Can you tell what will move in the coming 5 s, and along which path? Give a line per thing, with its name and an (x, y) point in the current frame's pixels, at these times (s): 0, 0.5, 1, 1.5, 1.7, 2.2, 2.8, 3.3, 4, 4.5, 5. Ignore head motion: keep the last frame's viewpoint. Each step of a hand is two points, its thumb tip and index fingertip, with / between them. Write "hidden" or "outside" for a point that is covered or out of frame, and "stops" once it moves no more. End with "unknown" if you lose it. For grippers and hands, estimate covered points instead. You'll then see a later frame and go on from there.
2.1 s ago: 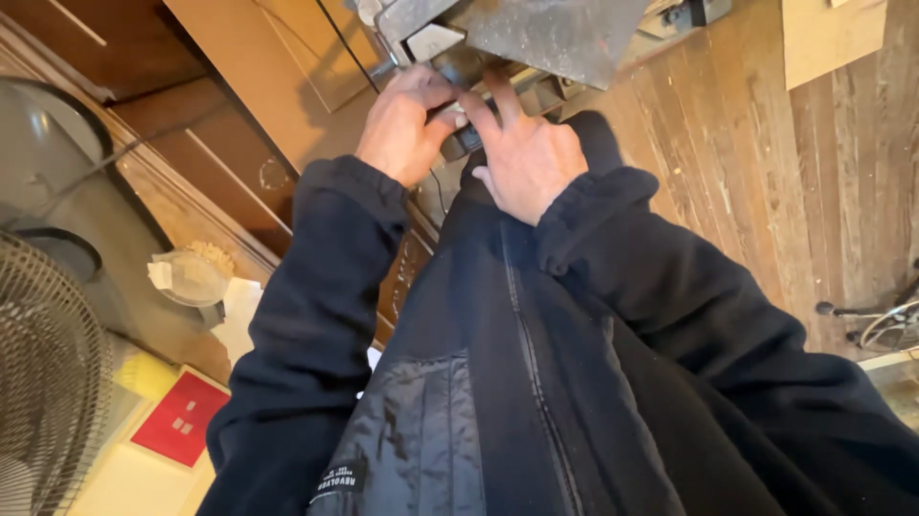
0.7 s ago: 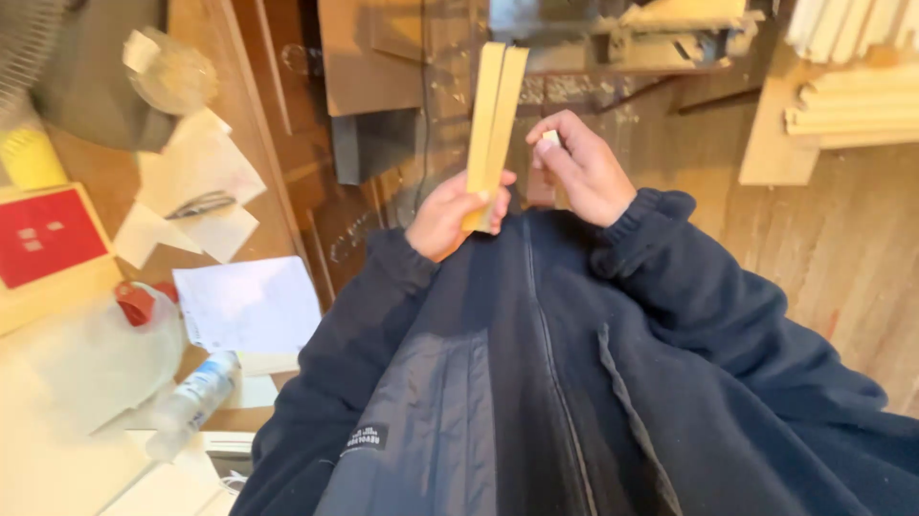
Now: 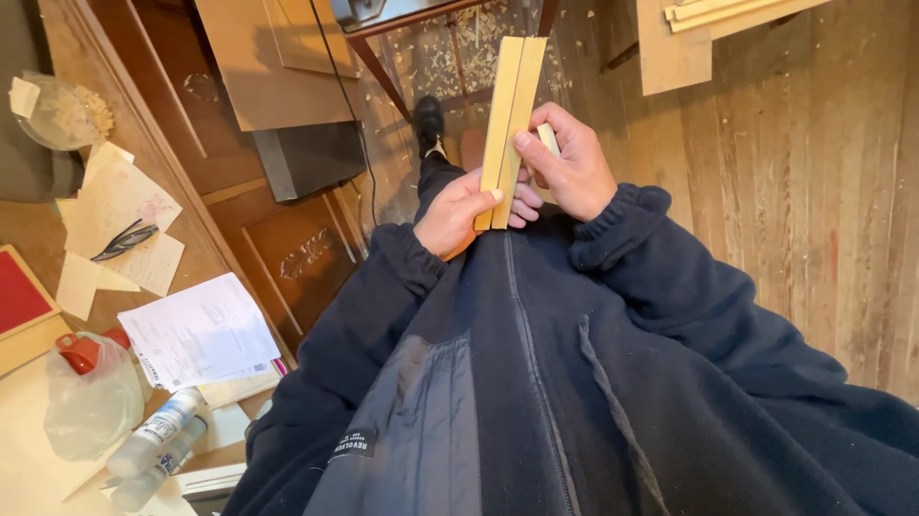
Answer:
pale wooden strip with mitred end: (498, 129) (484, 103) (499, 84) (502, 76) (501, 73) (500, 70) (523, 76) (529, 67) (636, 85) (643, 90) (627, 55)
pale wooden strip: (520, 129) (523, 108) (479, 118) (479, 110) (477, 105) (475, 101) (554, 85) (697, 52) hidden hidden hidden
pale wooden strip: hidden hidden hidden hidden hidden hidden hidden hidden (765, 54) (755, 46) (726, 79)
small cream marking stick: (549, 140) (538, 122) (596, 102) (605, 121) (607, 122) (610, 123) (562, 123) (724, 52) hidden hidden hidden
left hand: (497, 188)/(527, 177) (477, 160)/(486, 135) (416, 119)/(428, 73) (415, 112)/(428, 59) (416, 108)/(426, 56) (413, 106)/(426, 57) (475, 123)/(494, 88) (493, 119)/(504, 89) (627, 121)/(622, 110) (635, 131)/(629, 117) (616, 110)/(619, 98)
right hand: (521, 136)/(522, 139) (511, 122)/(501, 108) (568, 89)/(556, 45) (595, 87)/(578, 27) (597, 87)/(582, 30) (600, 89)/(587, 32) (537, 117)/(534, 99) (691, 46)/(708, 45) outside outside (741, 79)/(724, 68)

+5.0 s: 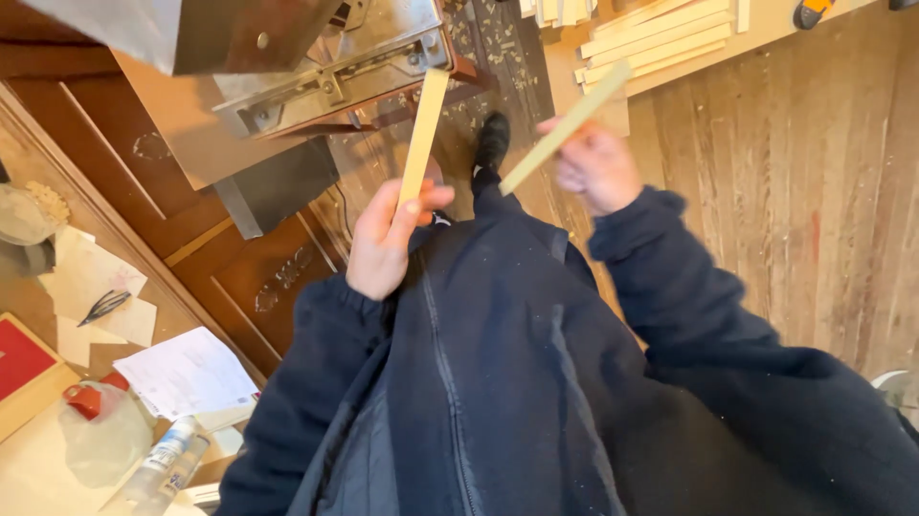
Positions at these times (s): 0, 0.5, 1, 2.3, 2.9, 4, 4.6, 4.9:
pale wooden strip with mitred end: (421, 143) (412, 188) (359, 227) (342, 233) (326, 220) (411, 230) (333, 229) (260, 229)
pale wooden strip: (564, 129) (440, 183) (378, 209) (362, 214) (345, 200) (418, 212) (345, 207) (279, 209)
small cream marking stick: hidden hidden hidden hidden hidden hidden (458, 200) (314, 220)
left hand: (411, 200)/(426, 180) (382, 228)/(385, 208) (331, 229)/(322, 208) (302, 201)/(288, 184) (294, 201)/(282, 187) (392, 269)/(371, 252) (303, 249)/(288, 229) (238, 242)/(217, 219)
right hand: (565, 137)/(549, 126) (499, 135)/(502, 125) (379, 250)/(397, 234) (359, 239)/(383, 228) (360, 251)/(380, 220) (466, 168)/(454, 127) (453, 207)/(448, 201) (327, 219)/(337, 206)

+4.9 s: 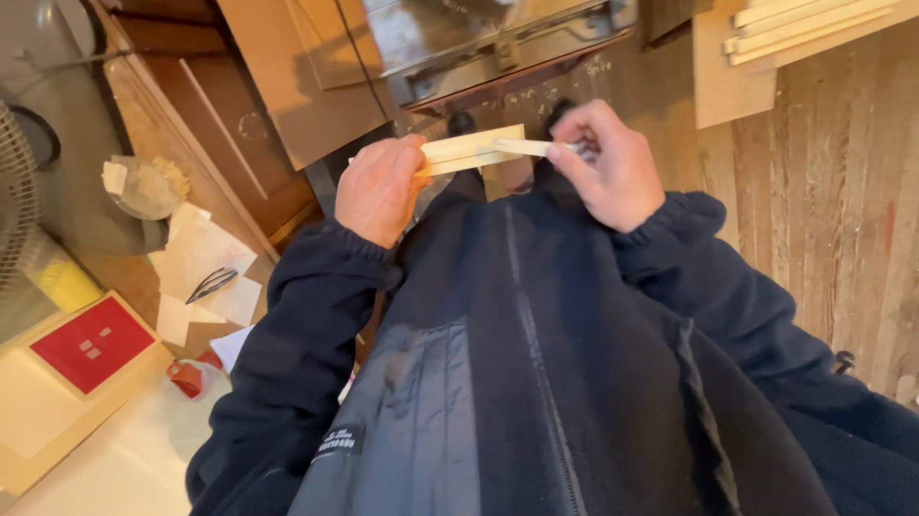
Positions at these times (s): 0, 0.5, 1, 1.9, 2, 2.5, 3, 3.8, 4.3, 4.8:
pale wooden strip with mitred end: (462, 162) (411, 157) (414, 147) (408, 84) (411, 84) (423, 82) (418, 82) (413, 83) (407, 83) (402, 84)
pale wooden strip: (462, 146) (409, 141) (412, 130) (408, 73) (411, 73) (424, 73) (418, 72) (413, 75) (407, 75) (402, 77)
small cream marking stick: (534, 148) (448, 135) hidden hidden hidden hidden hidden hidden hidden hidden
left hand: (430, 179)/(423, 148) (398, 171)/(385, 150) (403, 163)/(388, 140) (381, 109)/(373, 73) (380, 108)/(377, 71) (381, 109)/(393, 79) (378, 108)/(396, 80) (377, 109)/(395, 80) (354, 111)/(373, 89) (356, 105)/(371, 89)
right hand: (554, 145)/(564, 132) (468, 125)/(462, 114) (448, 135)/(434, 104) (387, 134)/(392, 58) (390, 135)/(395, 60) (390, 144)/(398, 63) (393, 145)/(395, 59) (396, 147)/(393, 58) (398, 153)/(394, 58) (405, 150)/(400, 59)

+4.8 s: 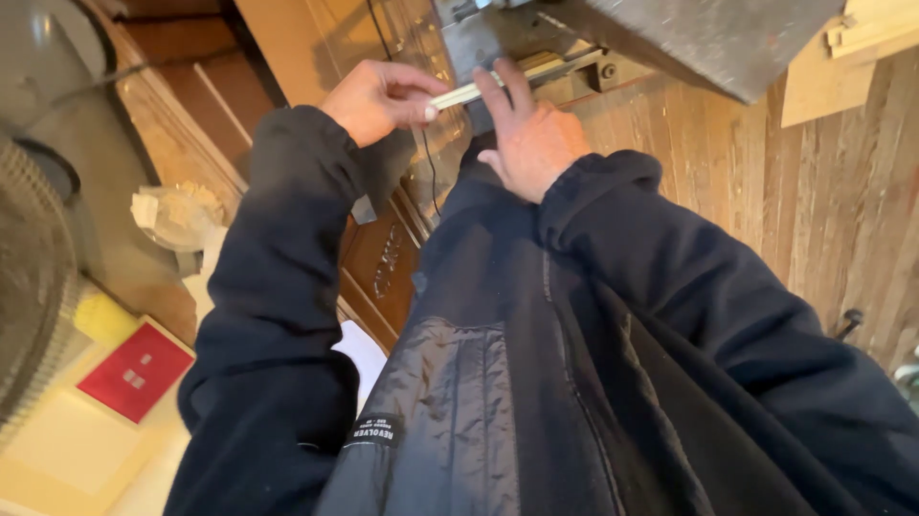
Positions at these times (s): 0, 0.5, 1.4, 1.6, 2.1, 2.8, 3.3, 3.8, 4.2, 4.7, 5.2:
pale wooden strip with mitred end: (481, 90) (483, 81) (492, 85) (493, 78) (496, 84) (500, 76) (509, 72) (510, 77) (509, 78) (507, 78) (515, 65)
pale wooden strip: (481, 83) (484, 82) (491, 80) (492, 72) (494, 77) (498, 68) (507, 65) (508, 70) (507, 72) (505, 71) (514, 58)
left hand: (430, 113)/(442, 93) (395, 182)/(390, 166) (435, 117)/(430, 93) (444, 88)/(453, 66) (452, 97)/(465, 82) (457, 89)/(467, 75) (453, 95)/(465, 80) stops
right hand: (483, 160)/(485, 68) (519, 130)/(516, 46) (530, 130)/(520, 50) (522, 138)/(512, 55) (511, 135)/(509, 59) (495, 129)/(510, 51) (502, 132)/(515, 55) stops

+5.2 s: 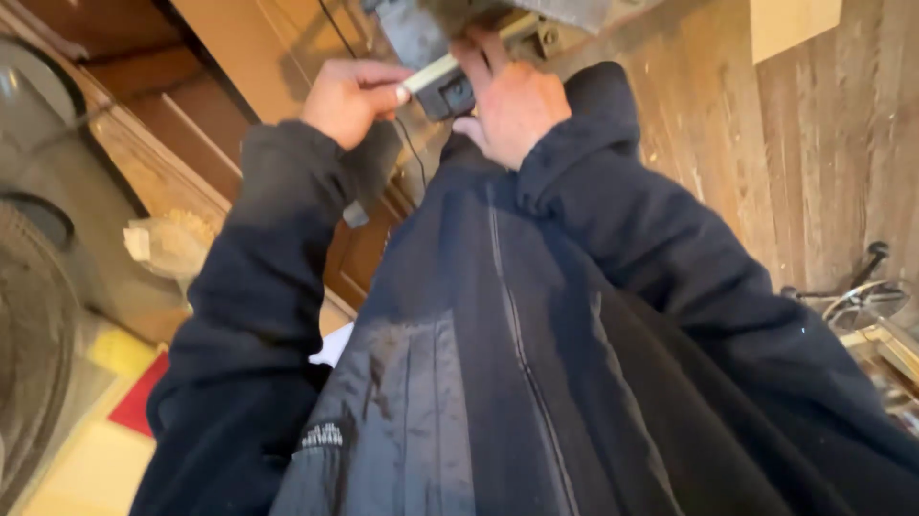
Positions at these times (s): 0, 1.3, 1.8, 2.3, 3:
pale wooden strip with mitred end: (459, 63) (525, 196) (807, 13) (768, 24) (766, 45)
pale wooden strip: (457, 56) (561, 210) outside hidden hidden
left hand: (404, 105)/(414, 90) (516, 259)/(530, 250) (788, 116)/(782, 102) (785, 114)/(770, 103) (791, 124)/(778, 114)
right hand: (457, 135)/(460, 56) (604, 204)/(593, 195) outside unknown

